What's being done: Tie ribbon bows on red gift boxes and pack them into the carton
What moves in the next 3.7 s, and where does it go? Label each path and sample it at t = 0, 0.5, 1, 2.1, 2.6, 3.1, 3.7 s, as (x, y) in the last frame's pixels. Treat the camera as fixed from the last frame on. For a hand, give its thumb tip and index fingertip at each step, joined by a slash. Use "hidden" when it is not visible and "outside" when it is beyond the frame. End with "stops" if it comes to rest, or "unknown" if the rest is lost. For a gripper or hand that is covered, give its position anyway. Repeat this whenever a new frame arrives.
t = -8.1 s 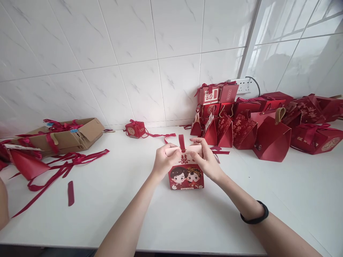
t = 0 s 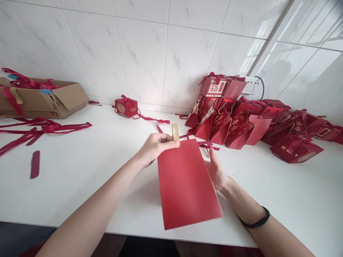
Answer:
red window gift box with gold handle: (186, 183) (193, 186) (184, 164) (203, 167) (189, 155) (186, 158) (191, 149)
left hand: (181, 142)/(177, 146) (177, 135)/(182, 145) (180, 138)/(176, 137) (174, 129)/(183, 138) unknown
right hand: (206, 150)/(182, 159) (200, 160)/(187, 162) (205, 142)/(187, 153) (201, 155)/(192, 159) (206, 148)/(196, 142) (203, 155)/(199, 155) (206, 143)/(199, 144)

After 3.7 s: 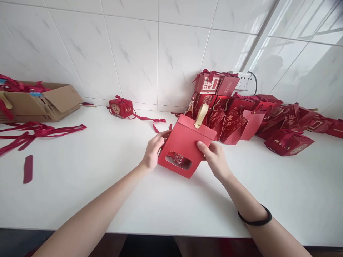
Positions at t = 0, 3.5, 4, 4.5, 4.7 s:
red hexagonal gift box with ribbon bow: (288, 143) (288, 143) (284, 140) (224, 138) (185, 136)
left hand: (165, 137)/(172, 132) (167, 150)/(166, 153) (164, 150)/(167, 153) (166, 151)/(171, 152) (163, 141)/(165, 135)
right hand: (198, 140)/(193, 141) (304, 162)/(316, 159) (286, 135)/(302, 134) unknown

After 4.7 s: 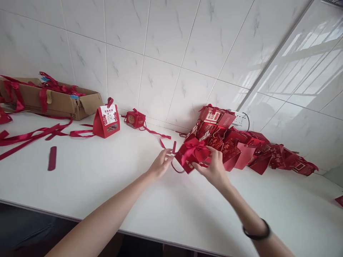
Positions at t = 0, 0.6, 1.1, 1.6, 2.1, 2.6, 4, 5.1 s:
red hexagonal gift box with ribbon bow: (192, 155) (179, 159) (182, 159) (185, 159) (182, 159) (184, 160) (180, 157) (179, 159)
left hand: (172, 156)/(173, 151) (175, 156)/(172, 144) (176, 157)/(170, 158) (180, 164)/(172, 167) (175, 154)/(173, 154) (173, 153)/(170, 157) (177, 159)/(172, 143) (180, 158)/(171, 146)
right hand: (193, 163)/(205, 149) (188, 163)/(191, 164) (192, 158)/(192, 164) (195, 157)/(193, 162) (192, 159)/(191, 164) (195, 156)/(195, 164) (189, 161)/(190, 163) (186, 170)/(186, 179)

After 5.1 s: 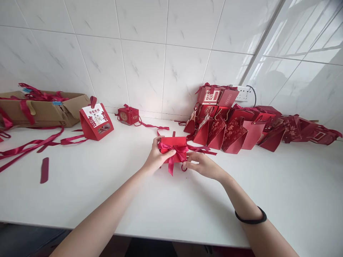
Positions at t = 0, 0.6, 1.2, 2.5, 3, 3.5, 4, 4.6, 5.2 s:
red hexagonal gift box with ribbon bow: (174, 149) (173, 150) (174, 150) (177, 152) (178, 150) (178, 151) (177, 152) (179, 153) (196, 141)
left hand: (175, 148)/(165, 137) (175, 149)/(165, 138) (176, 149)/(164, 139) (165, 144)/(165, 149) (165, 143)/(166, 146) (162, 143)/(164, 143) (164, 143)/(165, 145) (159, 138)/(162, 141) (168, 147)/(169, 141)
right hand: (182, 160)/(184, 169) (182, 162)/(188, 170) (183, 175)/(193, 180) (189, 146)/(192, 155) (188, 147)/(191, 156) (188, 147)/(190, 156) (189, 146)/(189, 152) (181, 166)/(188, 136) (193, 154)/(211, 129)

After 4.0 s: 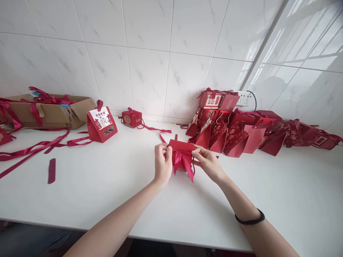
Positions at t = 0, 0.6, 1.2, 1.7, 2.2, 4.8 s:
red hexagonal gift box with ribbon bow: (181, 155) (182, 156) (199, 145) (309, 154) hidden hidden
left hand: (168, 146)/(169, 149) (163, 141)/(166, 145) (171, 150)/(173, 145) (176, 162)/(177, 164) unknown
right hand: (193, 150)/(193, 155) (184, 169)/(191, 140) (196, 158)/(214, 133) (300, 172)/outside unknown

